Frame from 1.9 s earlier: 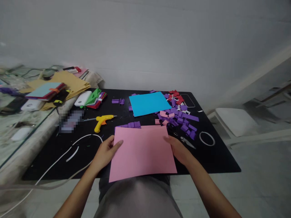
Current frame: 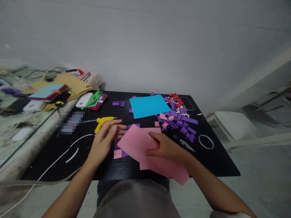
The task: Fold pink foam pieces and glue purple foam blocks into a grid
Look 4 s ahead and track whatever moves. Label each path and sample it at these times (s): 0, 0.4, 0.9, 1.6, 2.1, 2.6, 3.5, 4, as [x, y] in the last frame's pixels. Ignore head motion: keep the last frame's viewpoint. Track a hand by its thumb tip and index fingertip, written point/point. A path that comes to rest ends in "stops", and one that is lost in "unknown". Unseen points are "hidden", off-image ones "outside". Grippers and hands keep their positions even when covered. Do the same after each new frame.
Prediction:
large pink sheet: [148, 151] [148, 142] [150, 147] [149, 144] [151, 120] [146, 131] [145, 116] [143, 123]
left hand: [118, 127]/[123, 124] [139, 131]/[133, 128] [144, 130]/[135, 125] [139, 119]/[142, 118] [150, 101]/[149, 99] [146, 106]/[140, 97] [142, 108]/[146, 99] [143, 109]/[148, 100]
right hand: [145, 155]/[141, 139] [142, 143]/[146, 130] [159, 119]/[147, 120] [147, 120]/[151, 115] [152, 97]/[157, 87] [153, 102]/[158, 91] [156, 104]/[152, 99] [155, 103]/[151, 99]

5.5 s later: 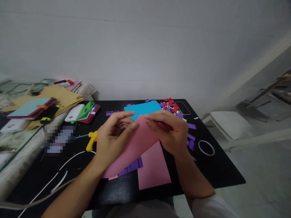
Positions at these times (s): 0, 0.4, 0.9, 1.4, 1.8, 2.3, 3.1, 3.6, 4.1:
large pink sheet: [135, 145] [130, 157] [130, 167] [144, 162] [146, 176] [137, 182] [138, 176] [137, 169] [135, 169]
purple and pink block grid: [119, 173] [119, 173] [119, 173] [119, 173] [119, 173] [119, 173] [121, 149] [122, 141] [122, 141]
purple block grid: [135, 165] [135, 165] [135, 165] [135, 165] [135, 165] [135, 165] [135, 148] stops
left hand: [137, 124]/[137, 116] [129, 124]/[129, 129] [118, 128]/[120, 132] [112, 135]/[119, 136] [126, 136]/[117, 146] [109, 158]/[98, 169] [119, 165]/[120, 169] [138, 186]/[137, 166] [128, 163]/[131, 162]
right hand: [148, 120]/[143, 119] [147, 127]/[149, 116] [153, 123]/[148, 120] [150, 125]/[152, 125] [122, 151]/[130, 135] [154, 167]/[154, 164] [150, 156]/[149, 158] [147, 154]/[147, 153] [157, 142]/[153, 159]

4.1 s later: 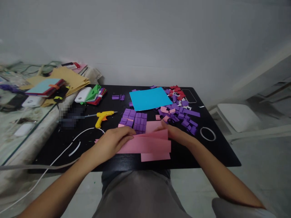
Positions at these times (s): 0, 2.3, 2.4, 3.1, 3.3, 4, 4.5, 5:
large pink sheet: [139, 143] [135, 155] [134, 154] [139, 150] [138, 150] stops
right hand: [160, 122]/[155, 137] [155, 139]/[155, 139] [154, 139]/[154, 139] [147, 132]/[147, 135] [148, 132]/[147, 133] [149, 130]/[147, 131] [148, 129]/[147, 131] [147, 131]/[147, 132]

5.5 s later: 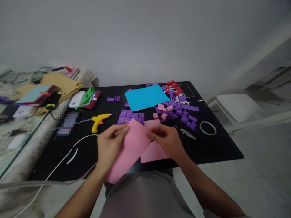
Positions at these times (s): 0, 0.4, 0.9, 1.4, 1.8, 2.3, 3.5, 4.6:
large pink sheet: [129, 149] [128, 147] [127, 148] [133, 147] [140, 143] [151, 146] [143, 158] [142, 158]
left hand: [129, 128]/[128, 125] [127, 126]/[123, 121] [127, 126]/[125, 123] [127, 121]/[125, 123] [125, 123]/[124, 125] [131, 129]/[129, 134] [132, 176]/[135, 170] [131, 177]/[135, 173]
right hand: [146, 134]/[148, 133] [146, 131]/[148, 130] [146, 131]/[147, 129] [146, 121]/[144, 122] [145, 115]/[145, 119] [128, 136]/[133, 137] [145, 173]/[141, 170] [141, 175]/[140, 170]

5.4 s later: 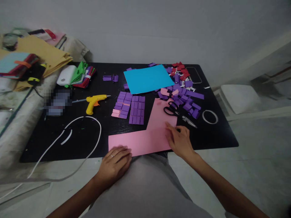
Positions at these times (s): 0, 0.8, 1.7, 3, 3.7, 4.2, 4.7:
large pink sheet: [140, 143] [137, 143] [133, 140] [133, 141] [131, 145] [135, 140] [136, 139]
small pink sheet: [161, 116] [168, 117] stops
left hand: [129, 156]/[132, 156] [129, 155]/[132, 155] [128, 151]/[130, 148] [109, 151]/[110, 137] [100, 139]/[103, 136] [111, 132]/[114, 132] [130, 154]/[138, 146]
right hand: [165, 134]/[163, 125] [159, 137]/[154, 132] [147, 138]/[140, 130] [144, 152]/[141, 140] [156, 130]/[153, 129] [156, 124]/[153, 126] [142, 152]/[135, 149]

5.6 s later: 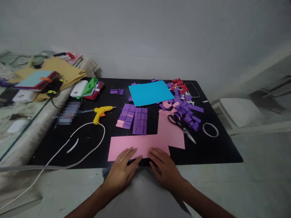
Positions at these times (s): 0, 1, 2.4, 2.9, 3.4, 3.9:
left hand: [135, 164]/[142, 156] [116, 159]/[121, 151] [125, 162]/[127, 156] [125, 162]/[129, 158] stops
right hand: [154, 161]/[148, 154] [151, 145]/[147, 135] [149, 159]/[145, 157] stops

